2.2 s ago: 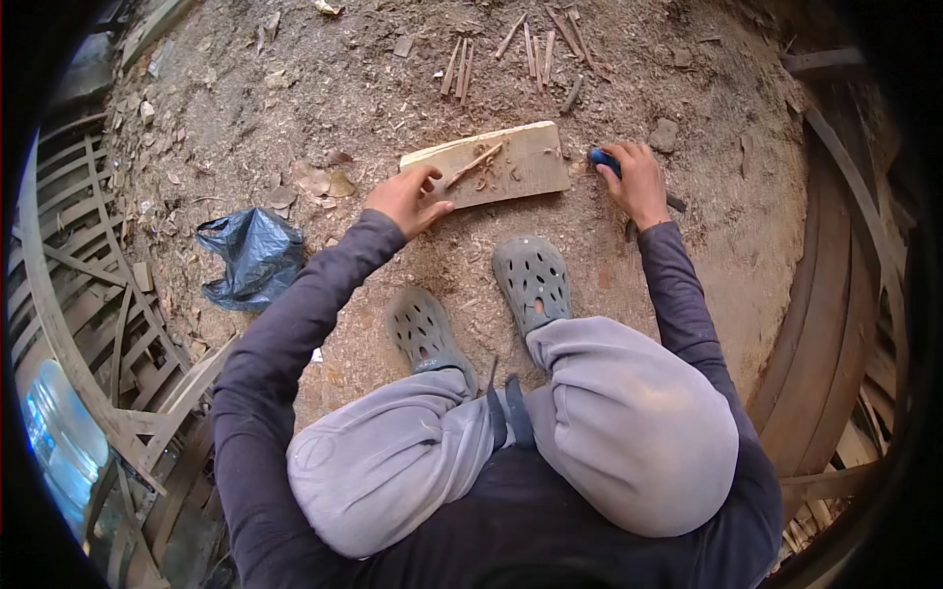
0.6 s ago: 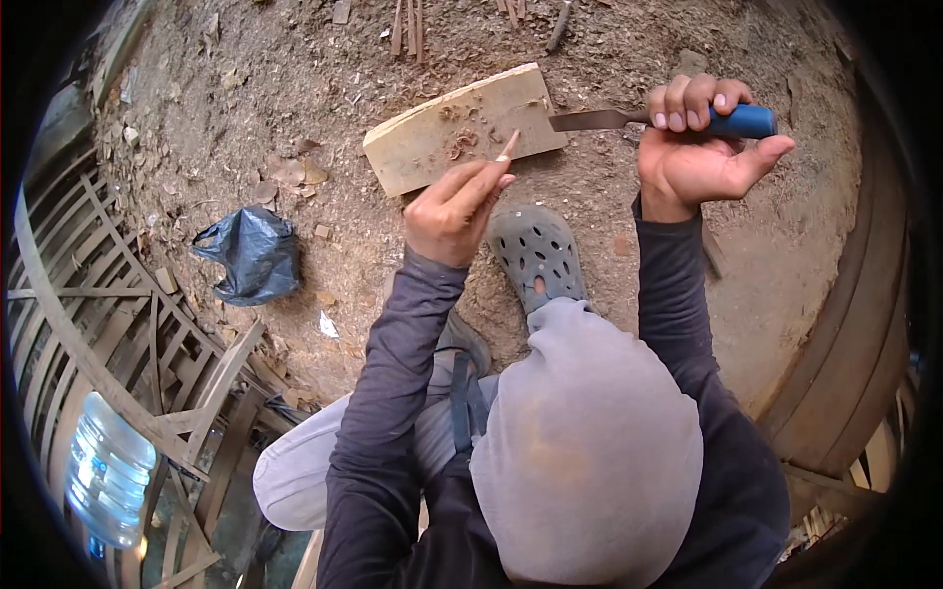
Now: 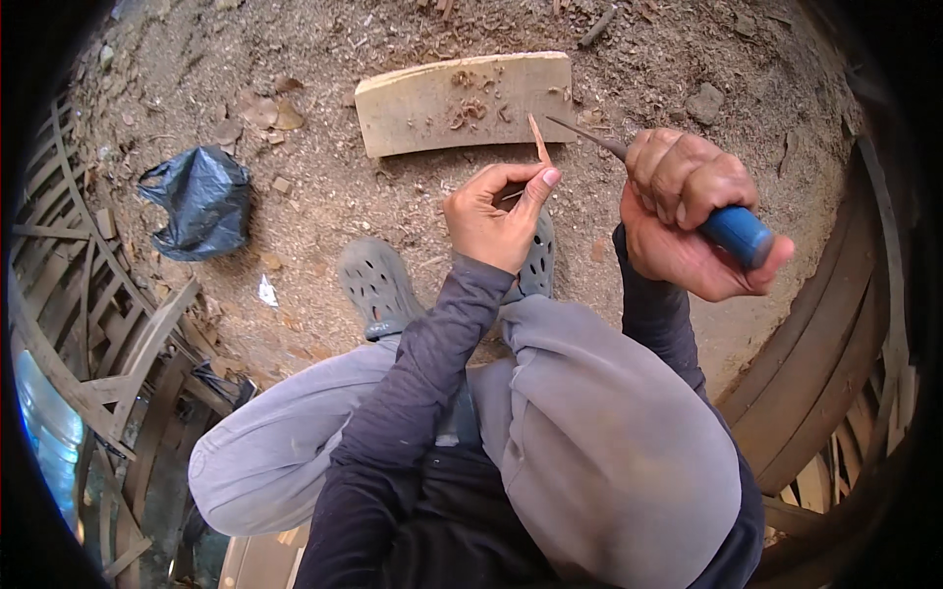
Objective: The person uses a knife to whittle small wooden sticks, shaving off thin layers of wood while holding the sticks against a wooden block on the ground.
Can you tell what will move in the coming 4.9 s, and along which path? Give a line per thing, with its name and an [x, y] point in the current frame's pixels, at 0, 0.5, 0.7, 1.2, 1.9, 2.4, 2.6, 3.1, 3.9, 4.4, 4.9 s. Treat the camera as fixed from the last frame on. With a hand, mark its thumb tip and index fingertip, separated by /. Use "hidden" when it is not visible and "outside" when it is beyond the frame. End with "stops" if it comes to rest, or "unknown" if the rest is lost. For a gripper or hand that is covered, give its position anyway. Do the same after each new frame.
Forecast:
blue-handled chisel: [670, 180] [625, 159] [602, 159] [617, 161] [622, 185] [579, 176] [603, 155] [581, 161] [642, 173] [654, 191] [646, 183]
left hand: [551, 173]/[542, 169] [554, 163]/[542, 163] [554, 166]/[545, 163] [556, 164]/[546, 161] [545, 160]/[535, 159] [548, 162]/[534, 159] [554, 162]/[542, 159] [550, 158]/[540, 155] [550, 172]/[542, 155] [551, 162]/[548, 150] [556, 163]/[550, 152]
right hand: [804, 278]/[691, 219] [758, 210]/[649, 186] [725, 207]/[620, 184] [747, 197]/[620, 182] [763, 265]/[639, 215] [667, 216]/[587, 190] [733, 208]/[622, 180] [684, 197]/[586, 174] [791, 262]/[670, 211] [821, 322]/[701, 265] [824, 316]/[686, 249]

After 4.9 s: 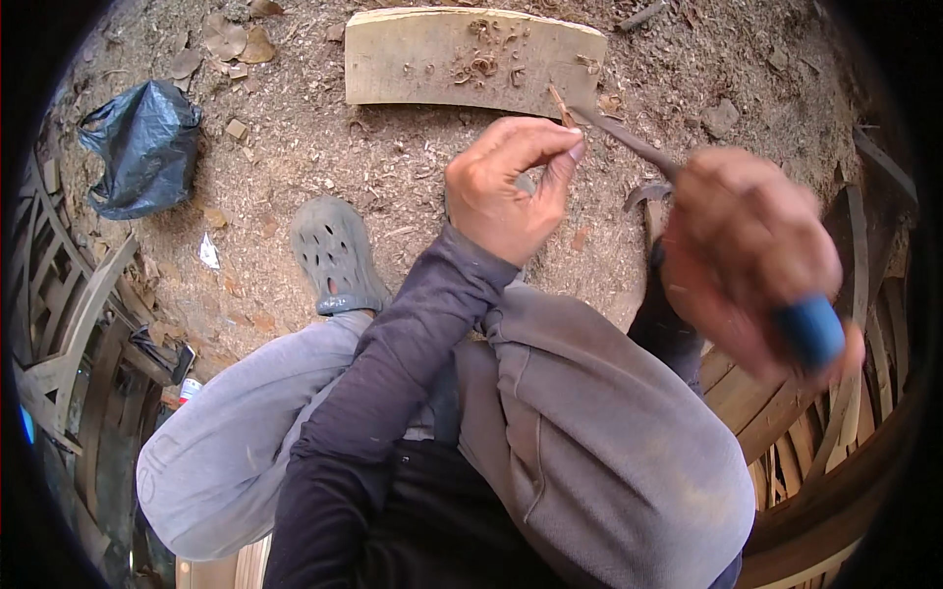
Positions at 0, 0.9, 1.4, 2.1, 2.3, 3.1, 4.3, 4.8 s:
blue-handled chisel: [715, 214] [663, 149] [700, 267] [746, 454] [725, 561] outside hidden outside
thin whittled wooden stick: [563, 109] [565, 106] [551, 115] [698, 456] hidden hidden hidden hidden
left hand: [577, 149]/[574, 136] [575, 145]/[573, 131] [548, 132]/[537, 123] [512, 488]/[490, 443] unknown
right hand: [844, 387]/[748, 299] [777, 223]/[655, 167] [752, 308]/[656, 251] [725, 503]/[737, 397] outside/[748, 513] outside unknown

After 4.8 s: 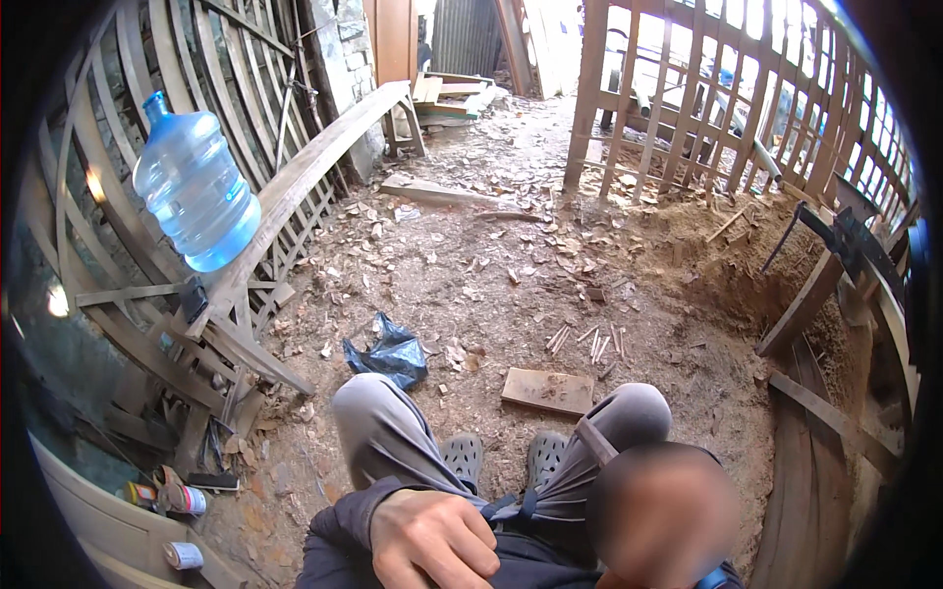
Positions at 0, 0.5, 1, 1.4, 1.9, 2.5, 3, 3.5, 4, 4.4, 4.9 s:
blue-handled chisel: [607, 451] [599, 485] [607, 429] [641, 486] [683, 486] [758, 484] [787, 479] [778, 504] [752, 509] [644, 417] [518, 291]
thin whittled wooden stick: hidden hidden hidden [387, 543] [410, 528] hidden hidden [538, 510] [544, 517] hidden hidden
left hand: outside/[420, 569] outside [431, 585]/[434, 588] outside outside [557, 578]/[577, 584] [585, 583]/[580, 583] outside/[401, 545] outside [636, 400]/[646, 329] [524, 304]/[520, 285]
right hand: [659, 569]/[643, 583] [658, 582]/[611, 585] [666, 523]/[648, 532] outside/[729, 568] [725, 559]/[747, 558] [771, 588]/outside unknown

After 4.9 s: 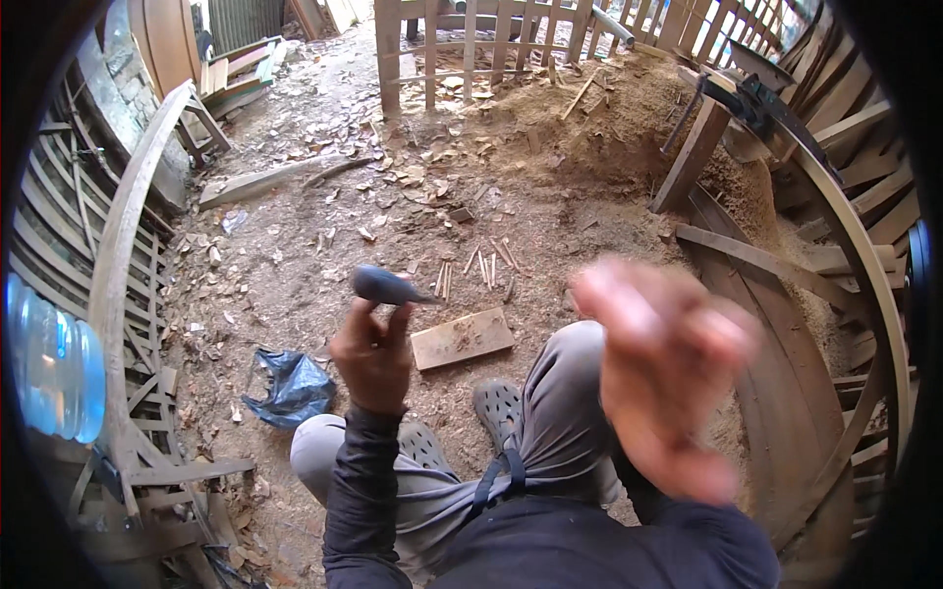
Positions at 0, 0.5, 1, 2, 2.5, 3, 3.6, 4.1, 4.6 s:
blue-handled chisel: [389, 289] [328, 259] [340, 262] [314, 341] [327, 319] [352, 307] [401, 309] [468, 298] [522, 301]
left hand: [403, 301]/[388, 281] [345, 264]/[333, 250] [355, 270]/[343, 253] [323, 339]/[301, 326] [343, 312]/[320, 311] [366, 302]/[352, 299] [415, 321]/[398, 300] [464, 324]/[457, 301] [517, 321]/[512, 302]
right hand: [712, 508]/[742, 305] [718, 345]/[730, 221] [704, 461]/[842, 309] [596, 263]/[591, 243] [588, 254]/[587, 246] [612, 70]/[625, 60] [574, 340]/[580, 318] [579, 349]/[588, 315] [523, 301]/[511, 291]

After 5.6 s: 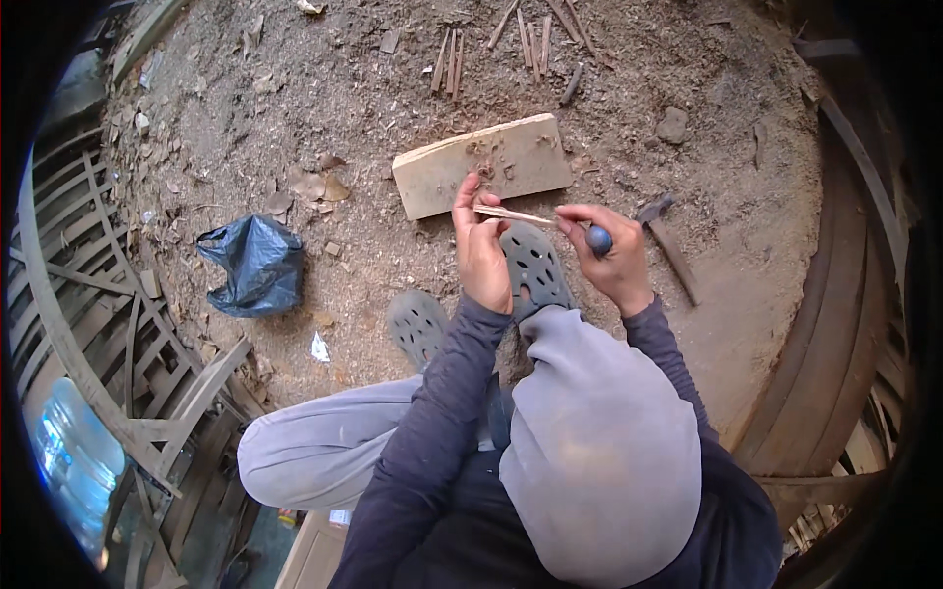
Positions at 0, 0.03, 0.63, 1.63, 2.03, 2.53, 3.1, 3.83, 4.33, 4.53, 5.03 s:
blue-handled chisel: [597, 240] [597, 237] [649, 191] [627, 163] [592, 174] [576, 185] [614, 205] [597, 197] [605, 195] [581, 184] [562, 190]
thin whittled wooden stick: [513, 215] [512, 213] [516, 179] [539, 174] [542, 178] [536, 181] [522, 182] [524, 181] [534, 179] stops
left hand: [492, 216]/[476, 172] [489, 222]/[474, 179] [500, 198]/[493, 195] [557, 190]/[548, 190] [560, 193]/[548, 194] [546, 191]/[536, 193] [528, 191]/[521, 197] [523, 186]/[515, 189] [550, 204]/[541, 197] [559, 204]/[550, 196] [548, 192]/[541, 189]
right hand: [566, 225]/[564, 209] [567, 220]/[563, 205] [611, 164]/[612, 145] [739, 187]/[650, 155] [674, 183]/[593, 174] [651, 204]/[579, 191] [656, 217]/[597, 188] [633, 210]/[598, 169] [722, 244]/[626, 222] [657, 212]/[595, 205] [622, 232]/[568, 204]

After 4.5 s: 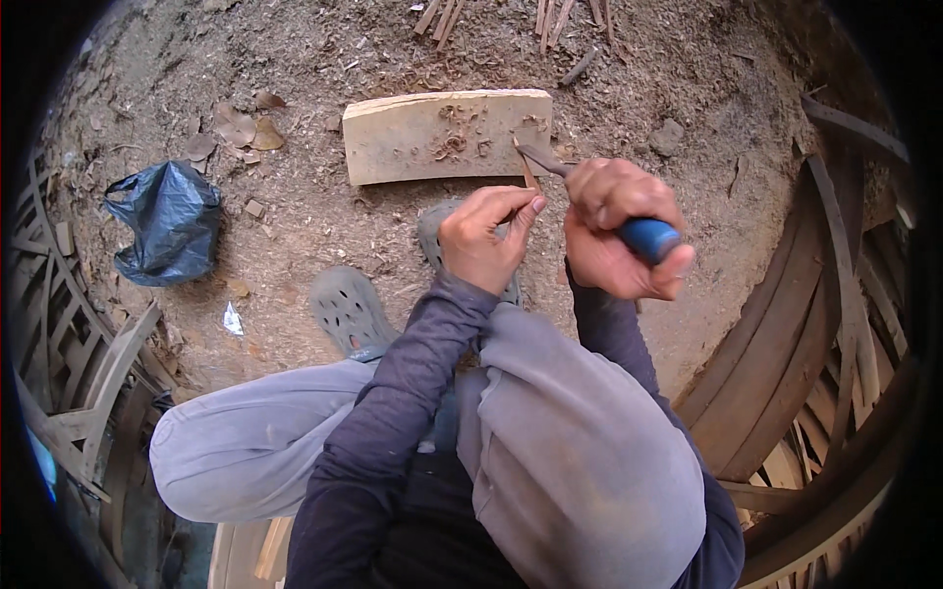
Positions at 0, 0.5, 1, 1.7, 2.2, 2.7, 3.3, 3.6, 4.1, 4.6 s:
blue-handled chisel: [601, 199] [570, 197] [668, 243] [670, 214] [625, 193] [629, 194] [617, 188] [625, 182] [625, 193] [622, 213]
left hand: [540, 199]/[532, 188] [532, 184]/[524, 178] [537, 194]/[528, 184] [533, 179]/[524, 171] [534, 172]/[523, 166] [543, 192]/[531, 189] [540, 183]/[525, 181] [539, 179]/[523, 179] [531, 182]/[519, 179] [539, 175]/[528, 170]
right hand: [690, 264]/[603, 223] [638, 270]/[567, 212] [814, 385]/[738, 329] [825, 327]/[734, 266] [754, 277]/[649, 209] [770, 267]/[659, 204] [756, 272]/[647, 202] [753, 256]/[652, 188] [754, 248]/[649, 213] [747, 276]/[622, 219]

